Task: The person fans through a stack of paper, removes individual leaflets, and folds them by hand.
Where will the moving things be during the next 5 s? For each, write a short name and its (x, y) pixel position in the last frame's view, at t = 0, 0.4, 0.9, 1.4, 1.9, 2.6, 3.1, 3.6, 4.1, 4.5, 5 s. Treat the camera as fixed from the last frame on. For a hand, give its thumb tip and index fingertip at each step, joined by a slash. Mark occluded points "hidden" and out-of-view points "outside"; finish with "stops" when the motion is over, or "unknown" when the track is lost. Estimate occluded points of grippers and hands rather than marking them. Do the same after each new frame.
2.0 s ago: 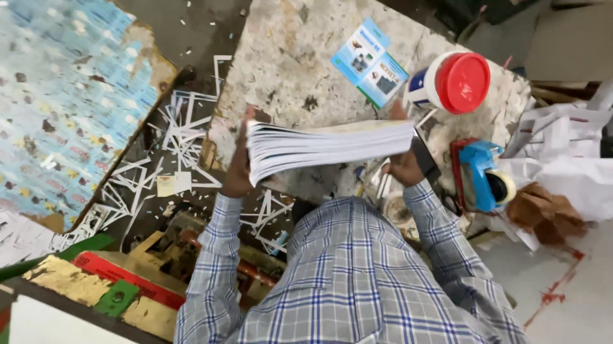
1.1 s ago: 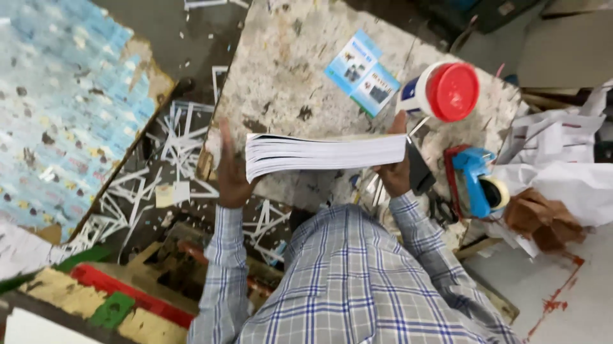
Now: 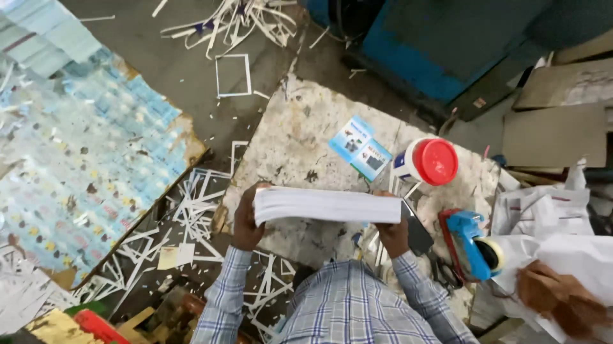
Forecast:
thick stack of printed sheets: (328, 205) (322, 203) (325, 207) (326, 201) (324, 201) (310, 206) (306, 208) (305, 202) stops
left hand: (266, 209)/(262, 186) (277, 218)/(263, 187) (312, 231)/(279, 181) (306, 214)/(304, 173) (312, 220)/(312, 166) (307, 233)/(271, 171) (295, 242)/(273, 184) (269, 221)/(266, 203) (271, 226)/(267, 215) (271, 211)/(268, 209) (264, 203)/(266, 196)
right hand: (374, 209)/(377, 197) (361, 223)/(374, 195) (362, 229)/(377, 195) (340, 231)/(369, 178) (338, 221)/(346, 182) (333, 222)/(343, 186) (334, 221)/(340, 186) (335, 219)/(342, 185) (334, 216)/(344, 181) (333, 224)/(344, 182) (335, 224)/(337, 183)

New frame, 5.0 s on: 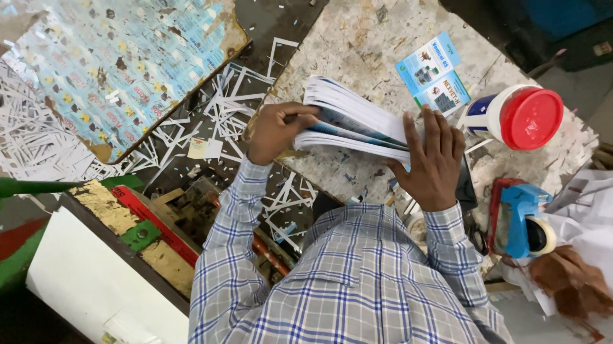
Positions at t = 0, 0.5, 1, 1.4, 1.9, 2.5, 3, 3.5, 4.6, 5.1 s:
thick stack of printed sheets: (360, 126) (361, 126) (360, 126) (374, 144) (371, 144) (370, 145) (372, 144) (416, 160) (342, 136) (346, 139)
left hand: (313, 118)/(316, 110) (309, 114)/(310, 115) (298, 118)/(299, 87) (319, 142)/(300, 86) (320, 147)/(298, 87) (316, 137)/(301, 93) (316, 141)/(308, 103) (371, 162)/(383, 135) (285, 115)/(279, 108) (303, 134)/(304, 128)
right hand: (386, 161)/(408, 115) (386, 165)/(391, 128) (402, 154)/(385, 139) (419, 182)/(453, 133) (414, 170)/(446, 142) (406, 186)/(471, 137) (416, 174)/(441, 144) (375, 160)/(379, 142) (388, 158)/(389, 136) (390, 144)/(405, 117)

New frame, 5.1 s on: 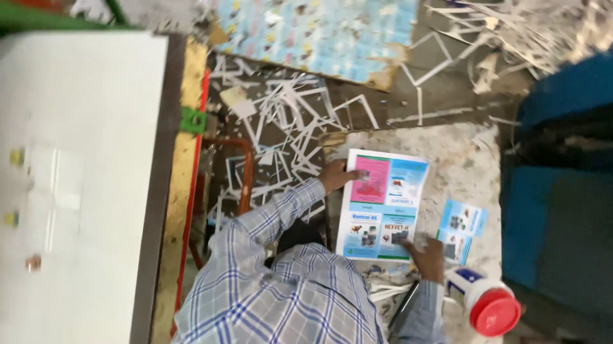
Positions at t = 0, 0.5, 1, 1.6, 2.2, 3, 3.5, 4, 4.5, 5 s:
thick stack of printed sheets: (383, 206) (382, 209) (369, 199) (372, 198) (406, 219) (406, 219) (406, 219) (393, 215) (377, 205) (375, 200)
blue and pink printed leaflet sheet: (383, 206) (382, 209) (369, 199) (372, 198) (406, 219) (406, 219) (406, 219) (394, 215) (376, 205) (374, 200)
black smartphone: (406, 308) (406, 308) (406, 308) (406, 308) (406, 308) (414, 323) (407, 322) (410, 311) stops
left hand: (364, 175)/(363, 171) (362, 179)/(361, 173) (325, 159)/(326, 169) (321, 209)/(322, 203) (347, 199)/(344, 188) (386, 196)/(387, 182) (404, 208)/(409, 207) (371, 193)/(365, 163) (352, 220)/(356, 214) (348, 210)/(348, 205)
right hand: (406, 238)/(427, 231) (357, 213)/(363, 203) (343, 208)/(347, 202) (397, 233)/(414, 226) (416, 296)/(448, 306) (399, 321)/(419, 339) (393, 320)/(422, 340) (409, 284)/(431, 287) (414, 235)/(414, 229) (403, 229)/(422, 226)

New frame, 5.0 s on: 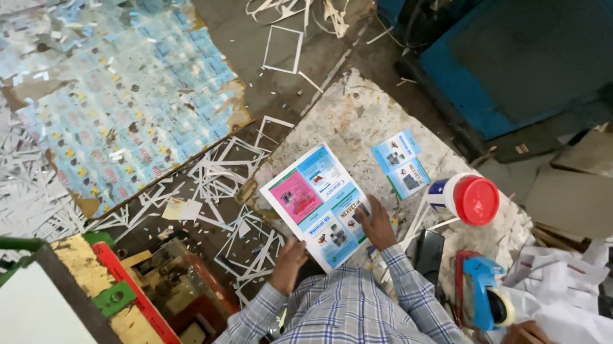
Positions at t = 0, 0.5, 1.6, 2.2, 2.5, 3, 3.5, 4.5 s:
thick stack of printed sheets: (321, 207) (322, 209) (345, 236) stops
blue and pink printed leaflet sheet: (321, 207) (323, 210) (321, 208) (323, 208) (325, 207) (342, 191) (341, 196) (352, 190)
left hand: (301, 241)/(303, 232) (273, 195)/(263, 179) (269, 194)/(267, 187) (271, 185)/(275, 176) (313, 164)/(311, 155) (303, 152)/(302, 158) (280, 155)/(279, 165) (298, 169)/(299, 176)
right hand: (357, 212)/(371, 194) (339, 219)/(343, 201) (338, 221)/(342, 204) (340, 220)/(343, 203) (341, 221)/(344, 204) (406, 226)/(405, 205) (398, 226)/(401, 215) (407, 219)/(408, 211)

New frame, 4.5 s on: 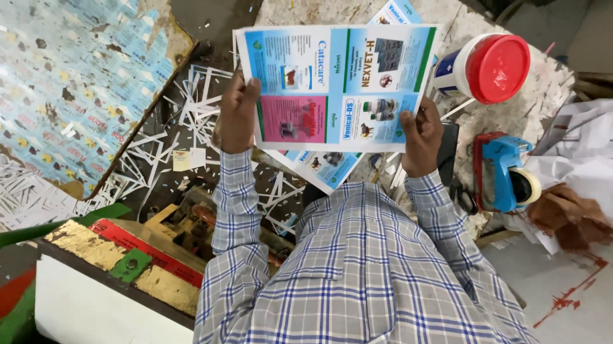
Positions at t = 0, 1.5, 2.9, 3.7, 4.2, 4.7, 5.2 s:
blue and pink printed leaflet sheet: (333, 90) (341, 73) (350, 93) (341, 48) (343, 39) (345, 46) (342, 49)
left hand: (255, 84)/(260, 92) (289, 100)/(283, 77) (293, 108)/(293, 88) (289, 91)/(284, 67) (298, 106)/(283, 72) (299, 110)/(288, 77) (297, 111)/(285, 81)
right hand: (404, 111)/(406, 99) (375, 119)/(371, 109) (445, 36)/(436, 52) (393, 97)/(386, 90) (383, 100)/(392, 75) (382, 107)/(390, 80) (380, 109)/(388, 83)

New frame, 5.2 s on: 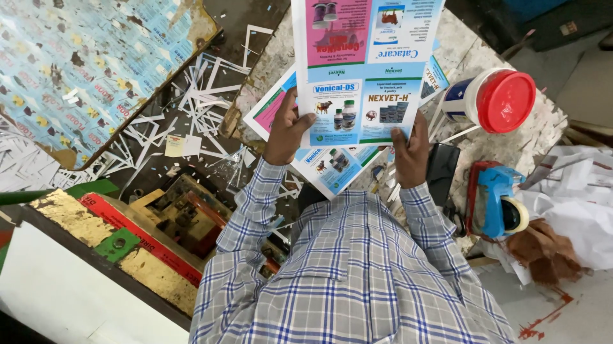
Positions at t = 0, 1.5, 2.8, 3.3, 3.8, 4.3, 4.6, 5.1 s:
blue and pink printed leaflet sheet: (365, 67) (356, 61) (340, 92) (322, 120) (328, 119) (322, 121) (323, 120) (320, 125)
left hand: (314, 118)/(307, 87) (313, 119)/(303, 91) (268, 74)/(261, 42) (253, 127)/(253, 101) (251, 131)/(251, 101) (252, 131)/(251, 102) (246, 122)/(250, 114) (257, 95)/(261, 65)
right hand: (394, 129)/(404, 106) (392, 135)/(420, 104) (401, 139)/(416, 105) (389, 151)/(388, 122) (395, 154)/(397, 129) (394, 150)/(390, 132) (395, 147)/(392, 130) (390, 168)/(399, 144)

